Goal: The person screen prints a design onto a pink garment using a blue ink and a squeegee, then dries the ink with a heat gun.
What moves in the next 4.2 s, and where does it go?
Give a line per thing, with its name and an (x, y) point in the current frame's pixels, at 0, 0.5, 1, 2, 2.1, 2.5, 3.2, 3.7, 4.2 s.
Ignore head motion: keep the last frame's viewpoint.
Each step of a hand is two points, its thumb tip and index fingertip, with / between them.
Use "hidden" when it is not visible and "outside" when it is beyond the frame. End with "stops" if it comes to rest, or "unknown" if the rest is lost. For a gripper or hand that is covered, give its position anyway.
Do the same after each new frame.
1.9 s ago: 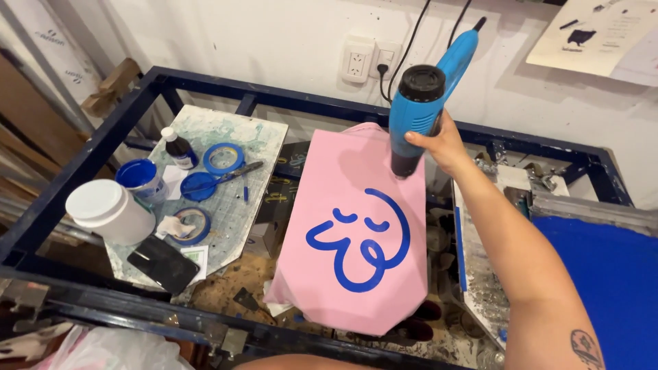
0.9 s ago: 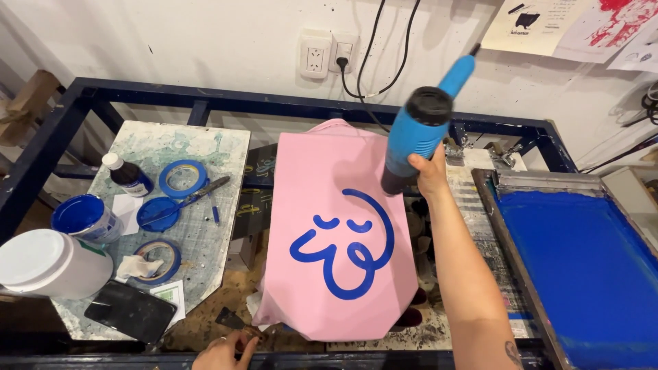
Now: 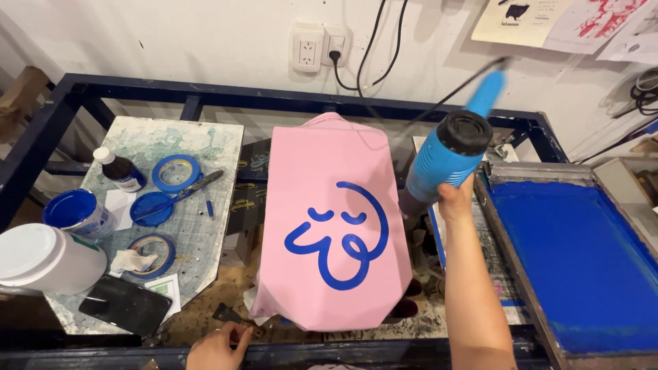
blue and black heat gun: (444, 161) (438, 203) (399, 197) (321, 182) (325, 176) (336, 169) (344, 159) (341, 170) (365, 156)
right hand: (439, 184)/(451, 143) (434, 224)/(446, 179) (379, 228)/(388, 183) (310, 216)/(314, 168) (313, 213)/(318, 161) (316, 206)/(327, 163) (323, 193)/(342, 149) (329, 199)/(341, 152) (338, 187)/(363, 146)

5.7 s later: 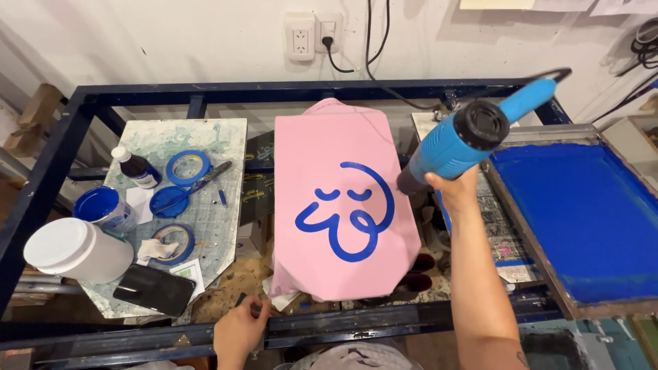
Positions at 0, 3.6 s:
blue and black heat gun: (453, 146) (207, 113)
metal squeegee with blue blade: (548, 135) (534, 135)
left hand: (270, 301)/(262, 313) (441, 291)/(427, 290)
right hand: (429, 175)/(452, 132) (516, 140)/(510, 129)

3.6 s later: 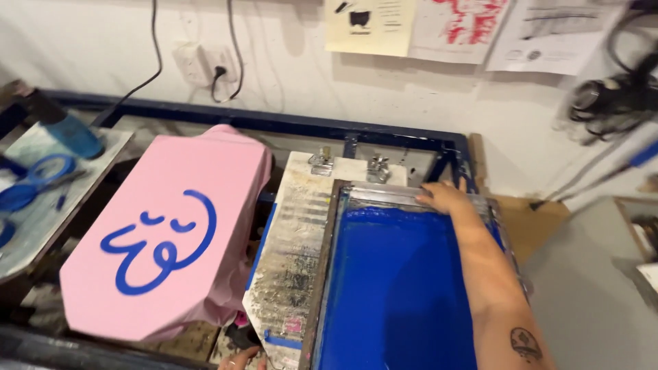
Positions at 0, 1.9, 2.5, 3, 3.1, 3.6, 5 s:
wooden printing screen with blue ink: (413, 288) (322, 192) (191, 187) (207, 216) (204, 221) (208, 237) (184, 227)
metal squeegee with blue blade: (409, 196) hidden (307, 249) (323, 254) (326, 249) (323, 262) (220, 173)
left hand: (265, 350)/(261, 346) (199, 216)/(213, 221) (97, 223)/(111, 233) (123, 227)/(135, 234) (123, 227)/(134, 235) (128, 239)/(138, 246) unknown

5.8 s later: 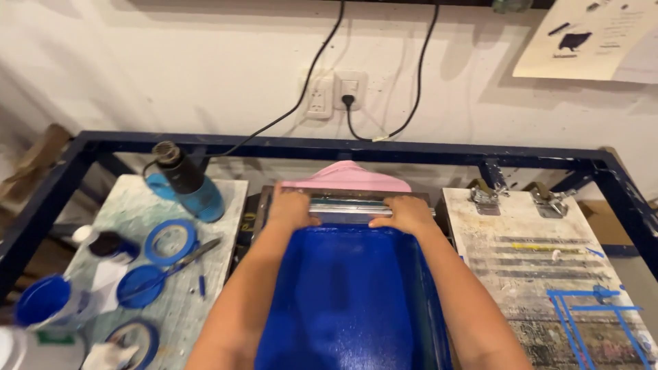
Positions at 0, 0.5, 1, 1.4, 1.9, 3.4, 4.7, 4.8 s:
metal squeegee with blue blade: (352, 206) (356, 233) (352, 273) (350, 338) outside (344, 244) (353, 265) (352, 277)
left hand: (317, 227)/(309, 196) (309, 234)/(301, 225) (301, 276)/(293, 267) (290, 343)/(283, 334) outside (310, 254)/(301, 239) (325, 277)/(313, 267) (324, 290)/(312, 279)
right hand: (367, 225)/(384, 206) (368, 245)/(403, 236) (365, 287)/(403, 280) (372, 358)/(412, 348) outside (377, 262)/(386, 243) (344, 278)/(376, 263) (343, 292)/(376, 276)

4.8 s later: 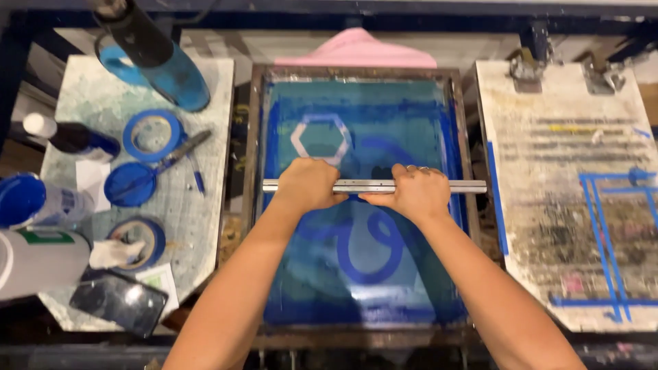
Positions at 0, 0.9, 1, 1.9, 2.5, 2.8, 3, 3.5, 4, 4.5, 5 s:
metal squeegee with blue blade: (373, 186) (375, 281) (378, 231) (372, 99) (374, 136) (375, 199) (375, 235) (374, 309) (370, 136) (368, 142) (368, 167)
left hand: (343, 201)/(328, 190) (355, 312)/(328, 285) (354, 259)/(328, 238) (352, 120)/(324, 103) (343, 148)/(323, 138) (338, 209)/(322, 198) (333, 244)/(322, 233) (328, 329)/(321, 302) (340, 150)/(320, 135) (332, 155)/(320, 131) (329, 179)/(310, 165)
right hand: (365, 203)/(401, 185) (369, 306)/(402, 280) (369, 253)/(406, 231) (380, 115)/(407, 104) (386, 150)/(415, 134) (390, 210)/(419, 198) (393, 243)/(420, 232) (399, 325)/(427, 311) (385, 150)/(415, 135) (393, 155)/(407, 132) (389, 179)/(417, 163)

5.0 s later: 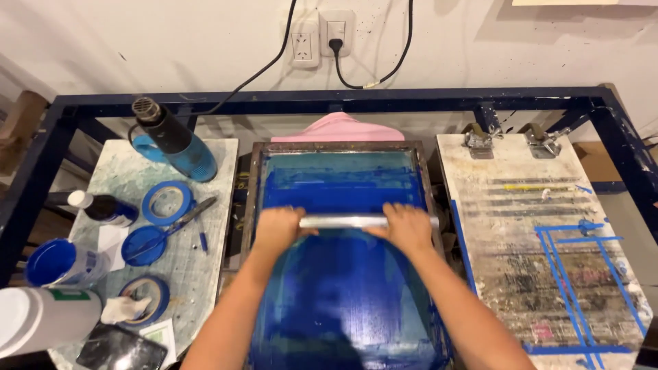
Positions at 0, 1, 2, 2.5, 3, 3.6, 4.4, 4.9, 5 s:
metal squeegee with blue blade: (347, 221) (343, 218) (344, 185) (350, 241) (351, 303) (353, 327) (343, 177) (342, 158) (341, 158)
left hand: (313, 232)/(297, 220) (307, 239)/(286, 223) (316, 198)/(302, 187) (318, 255)/(302, 242) (315, 313)/(301, 297) (316, 346)/(299, 328) (321, 196)/(304, 182) (328, 173)/(303, 161) (327, 176)/(302, 163)
right hand: (366, 231)/(389, 216) (366, 236)/(393, 222) (339, 197)/(368, 185) (342, 256)/(375, 241) (344, 316)/(382, 303) (347, 345)/(384, 330) (343, 191)/(365, 174) (343, 172)/(364, 159) (341, 176)/(367, 163)

